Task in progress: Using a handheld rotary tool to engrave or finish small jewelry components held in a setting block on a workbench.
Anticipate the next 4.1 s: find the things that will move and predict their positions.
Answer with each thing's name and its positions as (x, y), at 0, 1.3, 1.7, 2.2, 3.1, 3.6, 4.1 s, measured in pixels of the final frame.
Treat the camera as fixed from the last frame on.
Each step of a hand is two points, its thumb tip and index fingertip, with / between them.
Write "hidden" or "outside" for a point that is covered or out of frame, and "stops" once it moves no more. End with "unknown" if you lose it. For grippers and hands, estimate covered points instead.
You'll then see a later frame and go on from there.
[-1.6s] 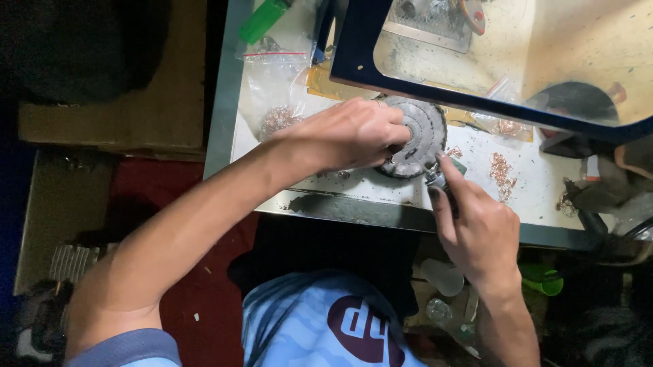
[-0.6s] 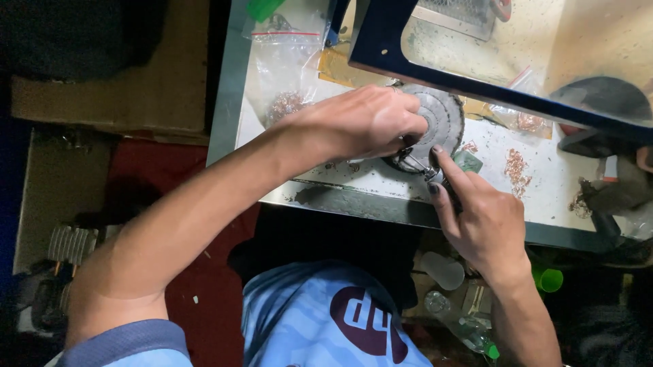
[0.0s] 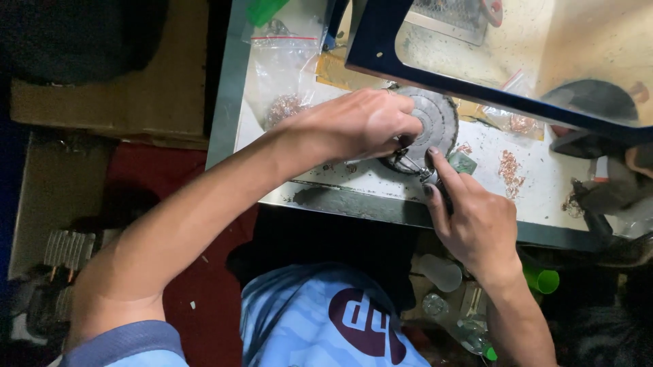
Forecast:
rotary tool handpiece: (434, 182) (461, 189) (435, 188) (432, 187) (440, 184) (429, 185) (427, 185)
small wheel brush bit: (404, 155) (460, 165) (411, 160) (410, 160) (420, 156) (406, 157) (404, 156)
left hand: (392, 139)/(406, 139) (395, 141)/(399, 114) (399, 142)/(405, 107) (397, 148)/(402, 115) (395, 148)/(399, 118) (393, 145)/(395, 116) (396, 143)/(394, 115)
right hand: (432, 189)/(432, 149) (460, 201)/(465, 164) (432, 197)/(443, 162) (428, 196)/(441, 160) (438, 193)/(447, 159) (427, 194)/(438, 157) (424, 192)/(436, 157)

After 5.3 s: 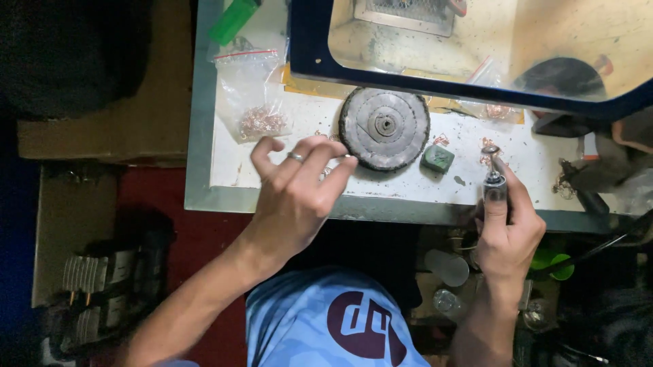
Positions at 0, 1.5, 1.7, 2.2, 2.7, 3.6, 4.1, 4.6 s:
left hand: (335, 166)/(347, 159) (237, 167)/(260, 162) (237, 172)/(260, 163) (247, 173)/(268, 164) (226, 178)/(239, 164) (216, 210)/(222, 203) (217, 198)/(223, 194) (215, 191)/(224, 187)
right hand: (496, 189)/(499, 163) (458, 240)/(470, 232) (447, 236)/(457, 224) (459, 259)/(450, 226) (460, 256)/(462, 249) outside outside outside

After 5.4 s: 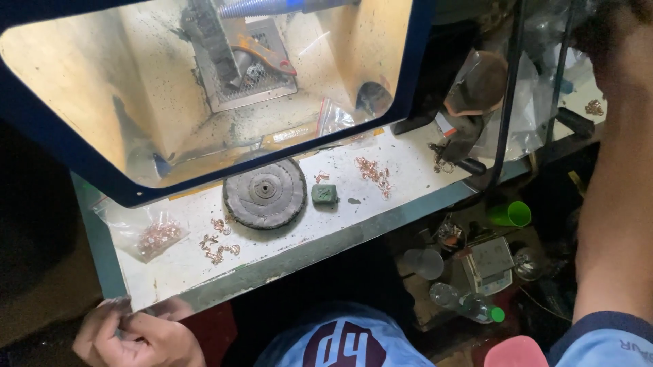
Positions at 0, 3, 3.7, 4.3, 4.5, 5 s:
left hand: (122, 321)/(124, 312) (178, 314)/(184, 307) (185, 321)/(203, 320) (239, 320)/(256, 317) (290, 320)/(304, 313) (382, 286)/(391, 260)
right hand: (584, 34)/(606, 19) (385, 223)/(416, 185) (420, 249)/(431, 247) (413, 228)/(412, 223) (423, 235)/(426, 231) (428, 291)/(425, 264)

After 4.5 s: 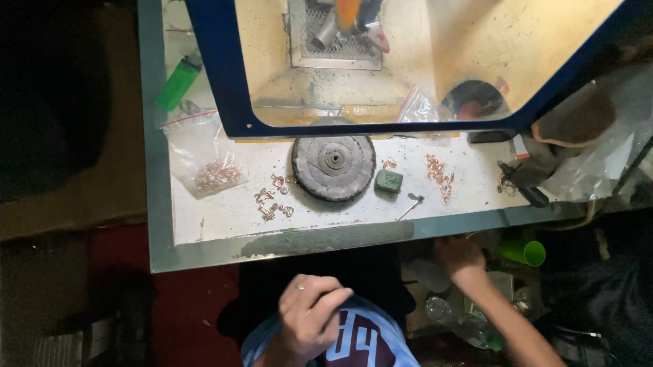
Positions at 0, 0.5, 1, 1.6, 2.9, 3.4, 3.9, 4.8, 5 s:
rotary tool handpiece: hidden (430, 276) (423, 272) (411, 261) (359, 253) (364, 261) (361, 266) (381, 263) (377, 263)
black-handled chuck key: (531, 193) (531, 193) (524, 179) (516, 166) (414, 275) (407, 266) (404, 266) (425, 260) (418, 261)
small wheel brush bit: hidden (385, 245) (399, 272) (384, 261) (334, 227) (347, 240) (347, 248) (375, 239) (372, 238)
left hand: (332, 294)/(348, 290) (441, 285)/(450, 263) (438, 278)/(452, 252) (424, 267)/(420, 240) (347, 240)/(373, 249) (362, 248)/(385, 275) (364, 261)/(378, 275) (380, 253)/(398, 273) (380, 253)/(393, 274)
right hand: (442, 247)/(446, 243) (453, 302)/(456, 275) (530, 195)/(531, 175) (532, 183)/(545, 165) (431, 268)/(425, 259) (431, 253)/(428, 248) (436, 263)/(406, 237) (440, 275)/(427, 234) (433, 261)/(421, 237)

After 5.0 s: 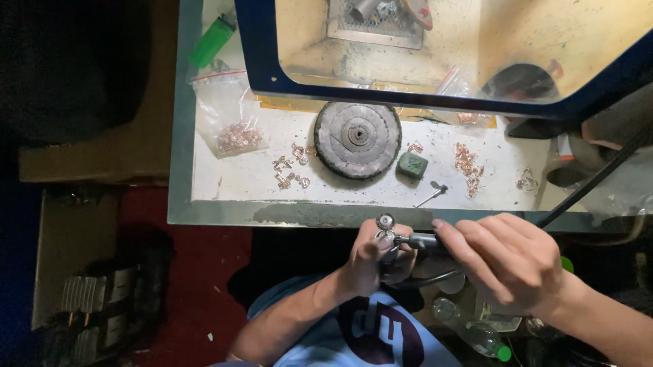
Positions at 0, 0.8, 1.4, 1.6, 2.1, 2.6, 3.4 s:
rotary tool handpiece: (388, 248) (404, 253) (417, 268) (409, 255) (389, 263) (384, 265) (384, 252)
black-handled chuck key: (431, 242) (439, 247) (495, 267) (526, 191) (441, 212) (452, 203) (494, 262)
small wheel brush bit: (386, 221) (403, 233) (466, 235) (509, 169) (517, 145) stops
thin metal bit with dark tip: (431, 198) (431, 198) (431, 198) (431, 198) (431, 202) (431, 207) (406, 245)
left hand: (392, 237)/(403, 263) (405, 248)/(409, 272) (422, 269)/(429, 272) (405, 259)/(420, 252) (376, 262)/(403, 254) (379, 262)/(401, 259) (374, 246)/(409, 255)
right hand: (448, 252)/(439, 226) (460, 251)/(452, 241) (471, 235)/(468, 231) (508, 183)/(521, 173) (431, 194)/(441, 191) (441, 204)/(460, 183) (434, 238)/(448, 233)

